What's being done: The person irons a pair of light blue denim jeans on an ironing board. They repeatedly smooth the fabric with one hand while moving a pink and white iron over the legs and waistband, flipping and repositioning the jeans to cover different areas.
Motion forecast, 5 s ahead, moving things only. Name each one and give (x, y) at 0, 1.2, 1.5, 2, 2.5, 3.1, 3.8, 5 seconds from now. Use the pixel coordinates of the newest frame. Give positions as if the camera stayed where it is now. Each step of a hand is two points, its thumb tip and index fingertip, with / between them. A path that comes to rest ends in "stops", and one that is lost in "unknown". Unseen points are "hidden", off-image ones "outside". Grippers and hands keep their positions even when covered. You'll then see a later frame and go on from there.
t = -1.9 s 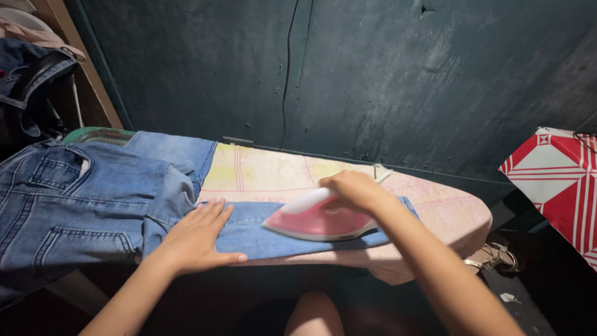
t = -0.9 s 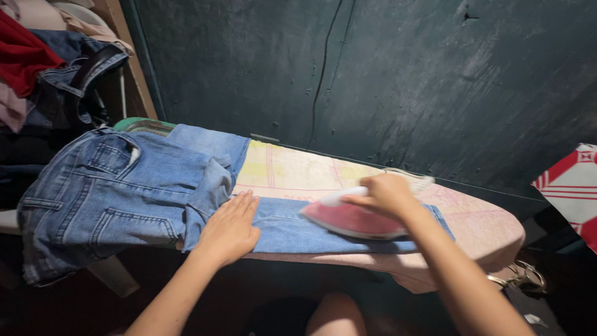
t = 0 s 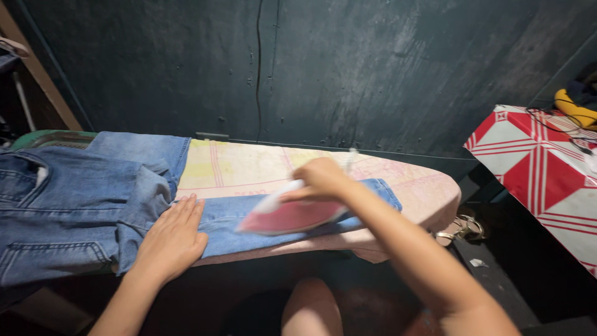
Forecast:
pink and white iron: (291, 211) (363, 192) (371, 192) (345, 206) (331, 194) (322, 210) (336, 211) (425, 186)
left hand: (200, 231)/(195, 200) (207, 228)/(200, 195) (295, 228)/(300, 206) (219, 229)/(208, 199) (214, 232)/(200, 199) stops
right hand: (283, 202)/(301, 188) (346, 178)/(370, 173) (354, 174)/(378, 172) (337, 196)/(358, 185) (319, 181)/(342, 174) (310, 203)/(327, 190) (321, 203)/(340, 190) (414, 168)/(440, 174)

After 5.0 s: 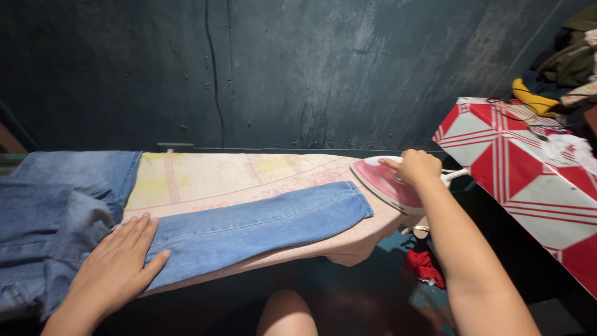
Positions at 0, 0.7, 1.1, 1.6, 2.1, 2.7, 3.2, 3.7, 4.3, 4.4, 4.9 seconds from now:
pink and white iron: (390, 183) (388, 214) stops
light blue denim jeans: (70, 224) (90, 242) (46, 235) outside (26, 242) (81, 268) (44, 263) outside (77, 139) (128, 170) (157, 215)
left hand: (167, 252)/(152, 218) outside outside unknown
right hand: (380, 164)/(406, 168) (271, 261)/(257, 233) (289, 151)/(288, 151) (351, 69)/(346, 78) (295, 138)/(298, 139) (307, 182)/(304, 176) (312, 147)/(309, 138) (69, 316)/(44, 247) (170, 35)/(169, 39) (179, 77)/(186, 79) (241, 217)/(238, 176)

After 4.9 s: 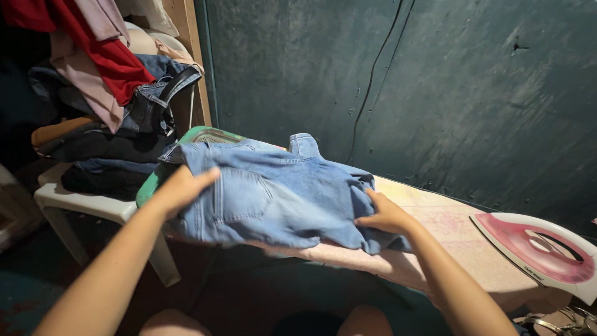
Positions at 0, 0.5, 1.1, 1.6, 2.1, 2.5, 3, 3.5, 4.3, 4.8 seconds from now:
pink and white iron: (537, 250) (537, 250) (537, 250) (537, 250) (537, 250) (537, 250) (556, 240) outside outside (449, 192)
light blue denim jeans: (294, 198) (208, 218) (290, 184) (281, 209) (263, 199) (269, 199) (284, 194) (304, 198) (300, 205) (285, 213)
left hand: (219, 172)/(222, 163) (56, 12)/(96, 33) (191, 106)/(209, 122) (192, 150)/(195, 151) (163, 142)/(152, 137) (196, 141)/(194, 127) (457, 266)/(480, 248) (458, 269)/(465, 262) (446, 253)/(458, 236) (215, 155)/(195, 154)
right hand: (357, 222)/(361, 188) (353, 268)/(331, 262) (406, 169)/(407, 162) (418, 217)/(419, 209) (445, 235)/(439, 226) (484, 215)/(491, 202) (554, 231)/(574, 208) outside outside (447, 191)/(455, 190)

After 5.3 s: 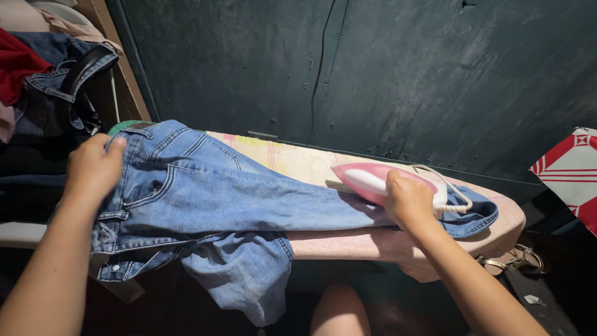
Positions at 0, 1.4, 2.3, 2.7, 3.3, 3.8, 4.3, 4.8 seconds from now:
pink and white iron: (384, 186) (443, 180) (456, 199) (446, 195) (548, 188) (541, 186) (494, 177) (470, 200)
light blue denim jeans: (238, 201) (235, 214) (253, 214) (257, 213) (272, 206) (280, 192) (293, 187) (288, 205)
left hand: (123, 140)/(113, 143) (180, 140)/(173, 131) (254, 127)/(249, 127) (284, 183)/(280, 177) (335, 173)/(335, 160) (385, 226)/(390, 226) (373, 202)/(377, 195) (325, 193)/(325, 186)
right hand: (387, 190)/(394, 186) (440, 203)/(436, 192) (458, 224)/(447, 208) (449, 219)/(439, 204) (525, 216)/(528, 199) (507, 201)/(520, 192) (456, 200)/(476, 184) (468, 227)/(460, 210)

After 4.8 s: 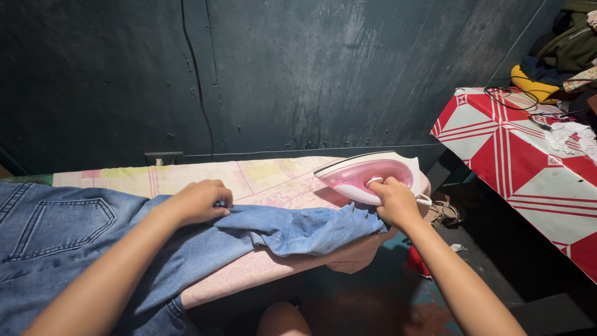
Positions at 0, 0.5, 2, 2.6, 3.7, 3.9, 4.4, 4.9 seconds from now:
pink and white iron: (371, 178) (360, 183) (262, 174) (250, 200) (264, 219) (265, 194) (217, 196) (166, 243)
light blue denim jeans: (168, 250) (161, 252) (156, 253) (34, 329) stops
left hand: (228, 213)/(228, 204) (226, 209)/(227, 200) (28, 211)/(2, 215) (158, 309)/(171, 276) (188, 202)/(182, 192) (187, 294)/(200, 250) (224, 306)/(234, 291) outside
right hand: (380, 202)/(369, 187) (375, 208)/(362, 197) (283, 173)/(271, 160) (247, 198)/(247, 183) (264, 217)/(263, 200) (258, 191)/(264, 173) (211, 190)/(223, 170) (169, 237)/(166, 216)

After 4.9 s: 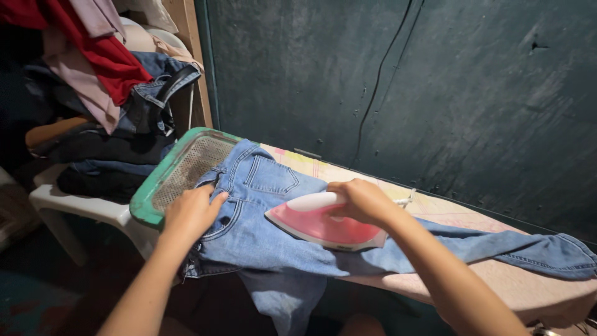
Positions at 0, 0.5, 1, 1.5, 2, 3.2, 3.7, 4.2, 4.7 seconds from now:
pink and white iron: (326, 220) (309, 215) (267, 196) (285, 208) (329, 211) (361, 226) (391, 229) (386, 236) (381, 231)
left hand: (224, 196)/(209, 199) (210, 192)/(194, 173) (203, 189)/(198, 170) (197, 187)/(191, 171) (198, 187)/(190, 167) (268, 241)/(244, 191) (268, 240)/(252, 191) (308, 270)/(324, 254) (302, 271)/(321, 255)
right hand: (331, 217)/(333, 200) (313, 212)/(318, 196) (262, 192)/(274, 177) (281, 202)/(292, 188) (324, 205)/(330, 187) (362, 220)/(369, 207) (393, 225)/(398, 213) (390, 233)/(392, 220) (381, 225)/(386, 214)

